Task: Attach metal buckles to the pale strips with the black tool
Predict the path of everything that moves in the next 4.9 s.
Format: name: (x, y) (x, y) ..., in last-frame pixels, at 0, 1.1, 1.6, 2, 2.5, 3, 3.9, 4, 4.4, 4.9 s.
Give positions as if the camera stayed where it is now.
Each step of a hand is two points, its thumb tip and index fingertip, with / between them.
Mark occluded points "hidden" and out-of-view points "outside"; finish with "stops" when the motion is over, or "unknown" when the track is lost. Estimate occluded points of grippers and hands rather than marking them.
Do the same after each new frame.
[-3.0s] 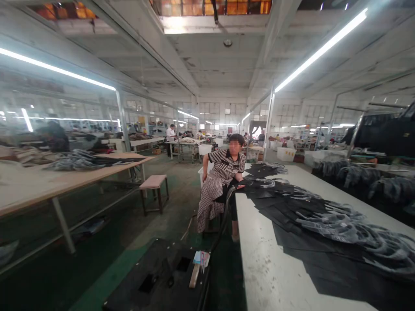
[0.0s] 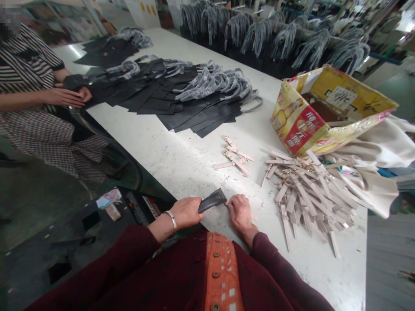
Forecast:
black flat-headed tool: (212, 200) hidden hidden hidden hidden (220, 205) (226, 202) (226, 200) (215, 197) (221, 191)
pale strip with metal buckle: (228, 205) hidden hidden (224, 206) (232, 206) (236, 207) (239, 206) (239, 205) (234, 203) (233, 203)

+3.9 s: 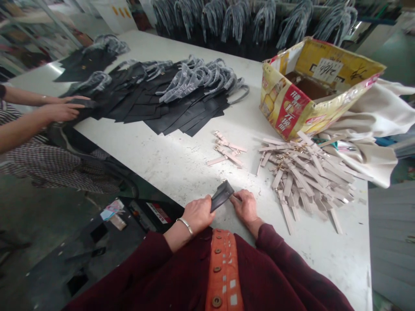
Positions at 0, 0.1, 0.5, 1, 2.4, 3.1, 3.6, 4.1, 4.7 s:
black flat-headed tool: (221, 196) (221, 195) (210, 193) (216, 186) (205, 207) (204, 207) (204, 208) (200, 207) (203, 205)
pale strip with metal buckle: (236, 198) (236, 197) (230, 196) (230, 196) (227, 203) (224, 202) (234, 221) (231, 208) (227, 215)
left hand: (212, 210)/(209, 205) (213, 207)/(210, 203) (202, 206)/(199, 204) (207, 200)/(205, 197) (192, 220)/(191, 217) (193, 222)/(192, 220) (193, 222)/(193, 219) (190, 223)/(190, 219) (193, 220)/(193, 218)
right hand: (232, 198)/(234, 199) (232, 198)/(234, 199) (232, 198)/(233, 197) (230, 198)/(232, 194) (232, 203)/(230, 202) (225, 199)/(226, 202) (225, 198)/(226, 202) (231, 204)/(230, 206) (227, 204)/(229, 208)

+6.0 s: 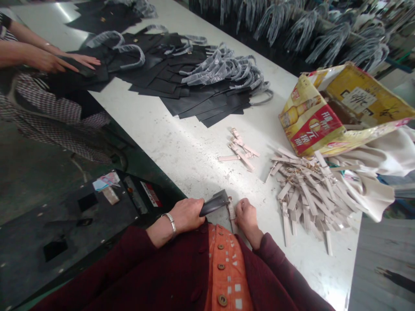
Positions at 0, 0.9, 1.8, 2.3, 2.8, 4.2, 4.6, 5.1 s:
black flat-headed tool: (214, 203) (209, 200) (225, 209) (228, 200) (230, 204) (227, 202) (216, 190) (219, 189)
pale strip with metal buckle: (232, 216) (232, 205) (239, 205) (245, 201) (245, 200) (243, 203) (235, 202) (234, 202)
left hand: (203, 216)/(201, 212) (196, 214)/(194, 210) (211, 218)/(213, 211) (217, 208)/(213, 204) (217, 212)/(215, 206) (216, 211)/(213, 205) (205, 201)/(203, 200) (209, 198)/(206, 199)
right hand: (240, 203)/(237, 208) (236, 208)/(234, 208) (242, 207)/(238, 200) (244, 206)/(244, 194) (244, 206)/(244, 194) (243, 206)/(243, 196) (240, 208)/(240, 198) (237, 205)/(237, 201)

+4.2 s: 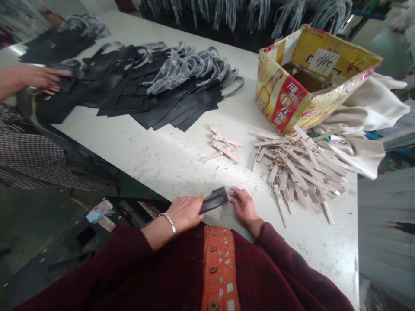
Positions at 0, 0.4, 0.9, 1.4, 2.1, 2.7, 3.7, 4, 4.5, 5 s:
black flat-headed tool: (213, 200) (201, 191) (204, 190) (187, 197) (184, 200) (198, 202) (203, 205) (203, 205) (201, 203) (204, 200)
pale strip with metal buckle: (233, 197) (224, 198) (224, 199) hidden hidden hidden hidden hidden hidden hidden
pale strip with metal buckle: (228, 153) (228, 153) (228, 153) (228, 153) (227, 173) (230, 201) (228, 200) (225, 197) (228, 199) (228, 200)
left hand: (203, 213)/(201, 207) (190, 206)/(189, 205) (195, 201)/(194, 203) (180, 211)/(180, 209) (177, 216)/(177, 212) (189, 218)/(187, 215) (191, 218)/(190, 215) (190, 218)/(191, 214) (188, 215)/(190, 209) (190, 210)/(195, 203)
right hand: (234, 200)/(231, 190) (231, 203)/(228, 193) (227, 200)/(226, 197) (294, 147)/(292, 141) (234, 177)/(230, 172) (224, 204)/(222, 199) (223, 202)/(224, 204) (224, 194)/(223, 196) (226, 202)/(224, 197) (230, 201)/(223, 197)

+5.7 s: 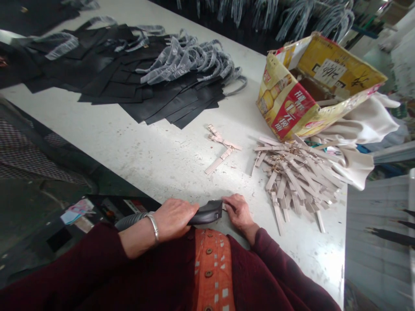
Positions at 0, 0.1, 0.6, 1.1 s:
black flat-headed tool: (207, 213) (203, 212) (202, 208) (201, 199)
left hand: (187, 225)/(194, 215) (185, 225)/(192, 213) (185, 218)/(190, 212) (186, 210)/(185, 208)

